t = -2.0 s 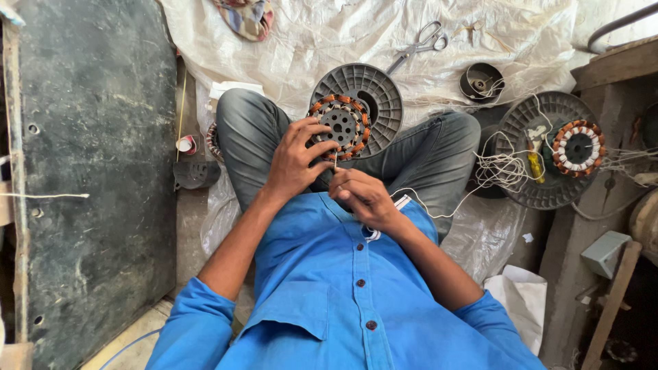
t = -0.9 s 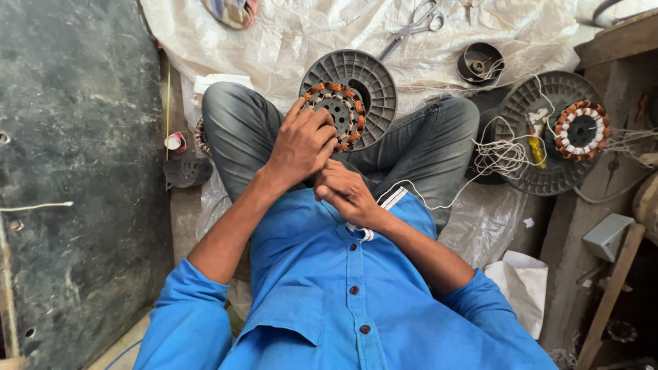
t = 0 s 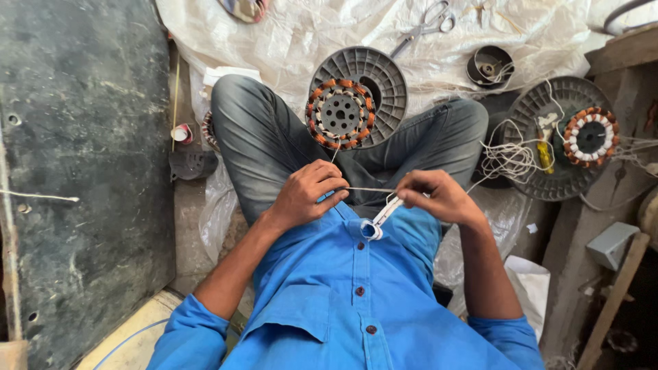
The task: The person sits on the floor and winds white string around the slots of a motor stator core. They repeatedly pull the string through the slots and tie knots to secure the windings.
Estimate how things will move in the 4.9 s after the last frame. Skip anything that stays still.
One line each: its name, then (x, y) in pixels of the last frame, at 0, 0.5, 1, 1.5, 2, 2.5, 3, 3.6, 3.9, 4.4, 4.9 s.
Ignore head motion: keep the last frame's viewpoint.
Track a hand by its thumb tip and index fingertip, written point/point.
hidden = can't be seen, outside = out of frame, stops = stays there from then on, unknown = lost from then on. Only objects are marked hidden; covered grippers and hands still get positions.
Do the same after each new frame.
long white string: (491, 168) (414, 166) (374, 161) (340, 178) (415, 173) (373, 156) (347, 147) (322, 179) (319, 172) (294, 164) (315, 131)
left hand: (346, 194)/(343, 185) (344, 189)/(343, 161) (278, 171)/(281, 167) (307, 191)/(321, 185) (338, 205)/(338, 182) (301, 160)/(290, 129) (202, 113)/(202, 110) (539, 279)/(401, 245) (514, 246)/(419, 217) (409, 186)/(416, 150) (196, 120)/(193, 112)
right hand: (399, 195)/(397, 195) (420, 162)/(420, 162) (415, 161)/(417, 155) (356, 183)/(357, 173) (342, 198)/(344, 190) (376, 173)/(377, 165) (403, 155)/(407, 148) (349, 188)/(351, 180) (345, 185)/(347, 177) (366, 189)/(362, 181) (429, 133)/(432, 130)

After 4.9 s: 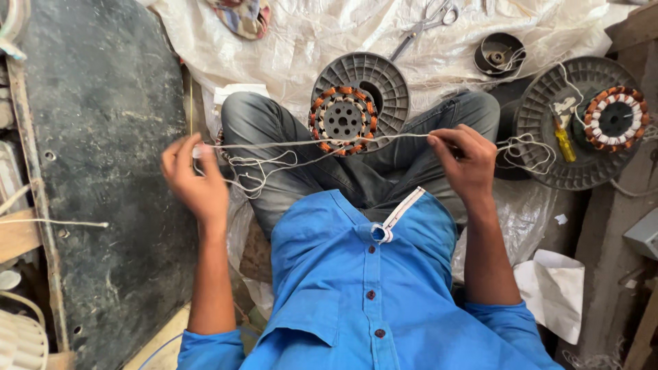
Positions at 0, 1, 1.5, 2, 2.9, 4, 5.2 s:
long white string: (314, 143) (271, 167) (264, 163) (286, 156) (271, 162) (260, 160) (258, 161)
left hand: (201, 143)/(198, 136) (344, 185)/(345, 181) (351, 194)/(342, 151) (260, 134)/(236, 115) (330, 191)/(329, 184) (337, 163)/(330, 161) (342, 163)/(335, 149)
right hand: (429, 134)/(432, 131) (359, 174)/(360, 167) (360, 179)/(363, 172) (424, 144)/(427, 140) (401, 150)/(402, 144) (360, 168)/(362, 161) (343, 130)/(346, 121)

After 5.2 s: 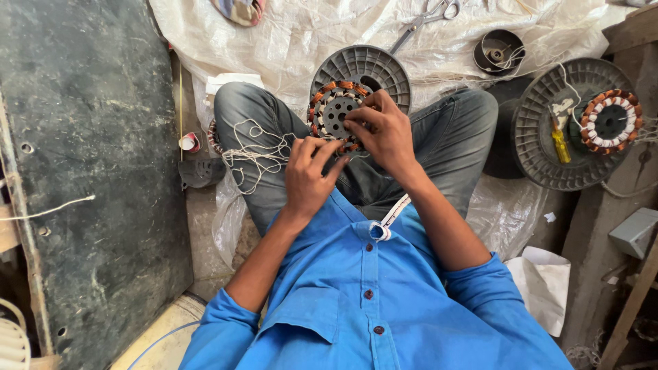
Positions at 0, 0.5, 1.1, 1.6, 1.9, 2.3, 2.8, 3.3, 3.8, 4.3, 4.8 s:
long white string: (259, 155) (268, 155) (269, 157) (264, 155) (264, 154) (334, 151) (341, 149) (340, 147) (407, 133) (448, 115) (485, 123)
left hand: (346, 159)/(340, 144) (353, 167)/(351, 160) (353, 196)/(360, 202) (341, 166)/(346, 170) (346, 164)/(351, 168) (333, 164)/(339, 166) (339, 165)/(343, 167) (344, 167)/(347, 167) (338, 165)/(340, 167) (339, 167)/(342, 167) (345, 168)/(347, 169)
right hand: (347, 125)/(351, 115) (337, 219)/(338, 201) (370, 190)/(359, 180) (452, 120)/(476, 98) (367, 154)/(379, 140) (525, 93)/(524, 97) (372, 151)/(380, 143) (396, 148)/(408, 128) (524, 81)/(547, 79) (588, 73)/(594, 79) (401, 137)/(406, 132)

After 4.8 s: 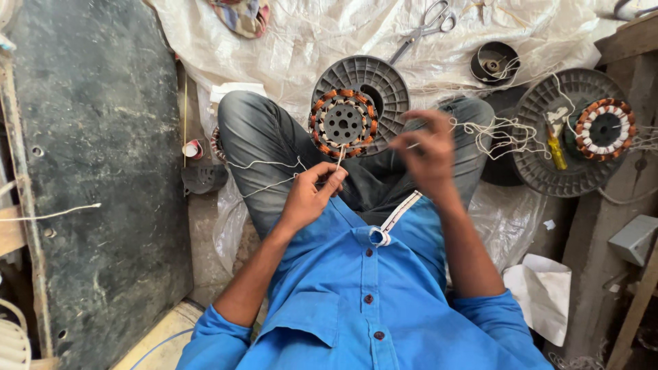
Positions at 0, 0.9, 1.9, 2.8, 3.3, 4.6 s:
copper-wound stator core with grey center: (343, 123) (343, 123) (343, 123) (345, 124) (350, 123) (367, 121)
long white string: (478, 131) (463, 125) (490, 131) (488, 129) (483, 125) (490, 122)
left hand: (343, 173)/(345, 175) (336, 171)/(339, 171) (337, 172)/(340, 172) (326, 129)/(323, 105) (348, 162)/(342, 136) (355, 161)/(350, 141)
right hand: (397, 145)/(402, 139) (490, 101)/(506, 92) (406, 141)/(415, 135) (347, 160)/(349, 151) (360, 170)/(362, 160) (365, 164)/(369, 154)

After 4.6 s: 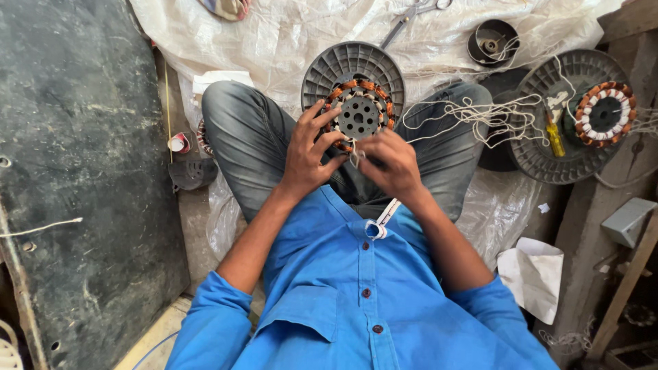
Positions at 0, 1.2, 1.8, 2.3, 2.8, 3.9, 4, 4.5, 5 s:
copper-wound stator core with grey center: (358, 117) (358, 115) (360, 116) (361, 118) (371, 122) (382, 124) stops
long white string: (485, 116) (493, 119) (495, 116) (479, 120) (514, 127) (517, 135) (516, 133) (513, 133) (450, 139)
left hand: (347, 157)/(341, 138) (342, 152)/(345, 133) (358, 160)/(356, 137) (360, 160)/(355, 138) (369, 164)/(366, 146) (367, 166)/(371, 146) (369, 179)/(378, 165) (377, 199)/(378, 180) (291, 179)/(298, 177)
right hand: (358, 161)/(361, 151) (358, 117)/(363, 110) (388, 115)/(403, 95) (482, 156)/(480, 156) (409, 152)/(416, 135) (356, 191)/(370, 190) (358, 205)/(373, 201) (444, 158)/(447, 155) (503, 125)/(510, 122)

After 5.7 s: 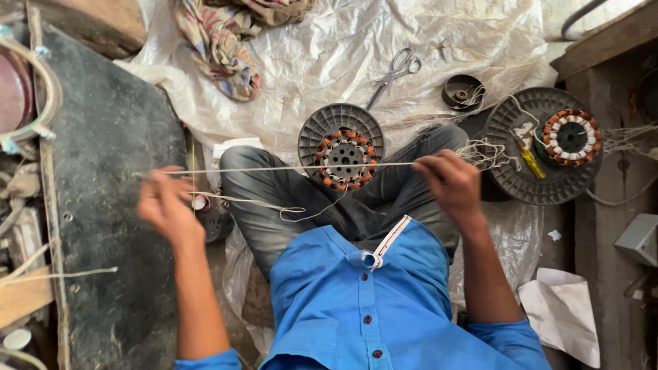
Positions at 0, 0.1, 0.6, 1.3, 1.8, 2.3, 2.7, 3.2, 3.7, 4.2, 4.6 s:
long white string: (355, 165) (342, 167) (325, 180) (314, 169) (335, 193) (272, 195) (315, 177) (301, 185) (263, 191) (282, 193) (263, 188)
left hand: (157, 173)/(177, 172) (155, 168)/(145, 163) (236, 183)/(265, 186) (240, 167)/(244, 161) (312, 203)/(317, 192) (357, 216)/(356, 199) (285, 182)/(263, 157) (299, 191)/(305, 187) (348, 220)/(349, 196) (299, 192)/(284, 173) (329, 207)/(329, 201)
right hand: (414, 165)/(418, 159) (416, 165)/(420, 160) (376, 181)/(380, 174) (393, 175)/(397, 170) (376, 186)/(380, 181) (359, 209)/(361, 200) (405, 184)/(407, 179) (405, 184)/(406, 177) (353, 211)/(354, 203) (370, 205)/(371, 198) (374, 203)/(372, 194)

